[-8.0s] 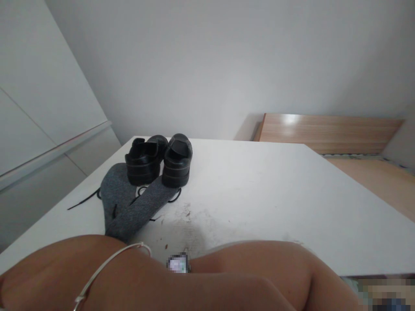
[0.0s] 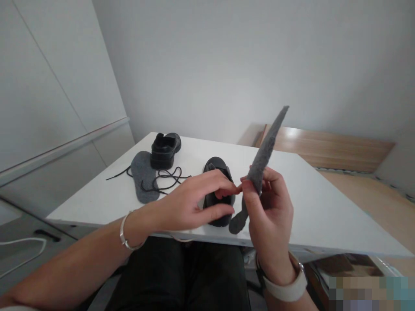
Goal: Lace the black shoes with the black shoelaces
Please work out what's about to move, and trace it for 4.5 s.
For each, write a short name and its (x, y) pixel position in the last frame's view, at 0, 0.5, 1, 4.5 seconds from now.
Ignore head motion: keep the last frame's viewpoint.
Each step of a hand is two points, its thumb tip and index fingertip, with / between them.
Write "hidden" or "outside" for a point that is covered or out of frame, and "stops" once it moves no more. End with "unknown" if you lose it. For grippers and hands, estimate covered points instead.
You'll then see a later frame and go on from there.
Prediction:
gray felt insole: (258, 169) (223, 179) (230, 176) (220, 190)
right hand: (244, 181)/(251, 179) (220, 193)/(226, 192) (227, 188)/(233, 189) unknown

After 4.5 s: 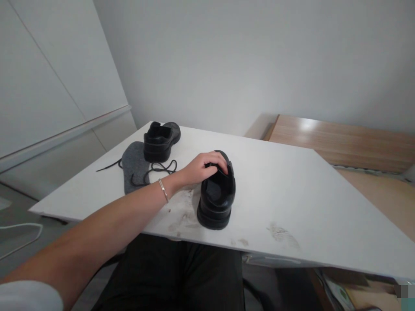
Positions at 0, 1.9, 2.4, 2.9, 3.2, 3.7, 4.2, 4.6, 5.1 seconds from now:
black shoelace: (161, 169) (161, 169) (161, 169) (162, 174) (143, 192) (103, 266) (155, 261) outside (215, 213)
left hand: (216, 170)/(226, 177) (213, 180)/(227, 189) (160, 168)/(165, 166) (157, 180)/(157, 184) (162, 189)/(162, 187) (160, 282)/(165, 249) outside (135, 246)/(134, 243) (62, 114)/(41, 102)

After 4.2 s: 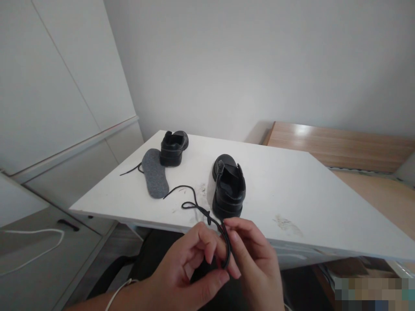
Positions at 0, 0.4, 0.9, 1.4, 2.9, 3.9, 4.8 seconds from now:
black shoelace: (211, 219) (216, 236) (235, 201) (245, 164) (242, 164) (239, 160) (236, 158)
left hand: (225, 270)/(207, 266) (191, 215)/(184, 218) (116, 128)/(109, 120) (133, 81)/(124, 70) (214, 153)/(221, 155) (215, 164)/(217, 166) (215, 166)/(217, 167)
right hand: (231, 233)/(225, 225) (275, 226)/(270, 224) unknown

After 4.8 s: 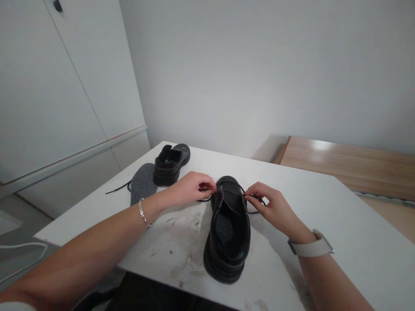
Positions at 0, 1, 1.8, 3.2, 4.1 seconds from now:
black shoelace: (240, 187) (245, 198) (247, 201) stops
left hand: (213, 192)/(215, 194) (214, 190)/(218, 191) (221, 186)/(224, 189) (216, 189)/(226, 187) (218, 188)/(223, 187)

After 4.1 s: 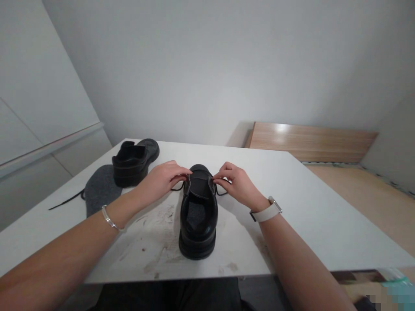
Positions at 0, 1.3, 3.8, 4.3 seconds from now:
black leather shoe: (198, 213) (199, 213) (194, 224) (178, 208)
black shoelace: (215, 184) (198, 179) hidden (175, 42)
left hand: (186, 177)/(191, 175) (190, 177)/(189, 179) (204, 196)/(197, 186) (192, 185)/(192, 175)

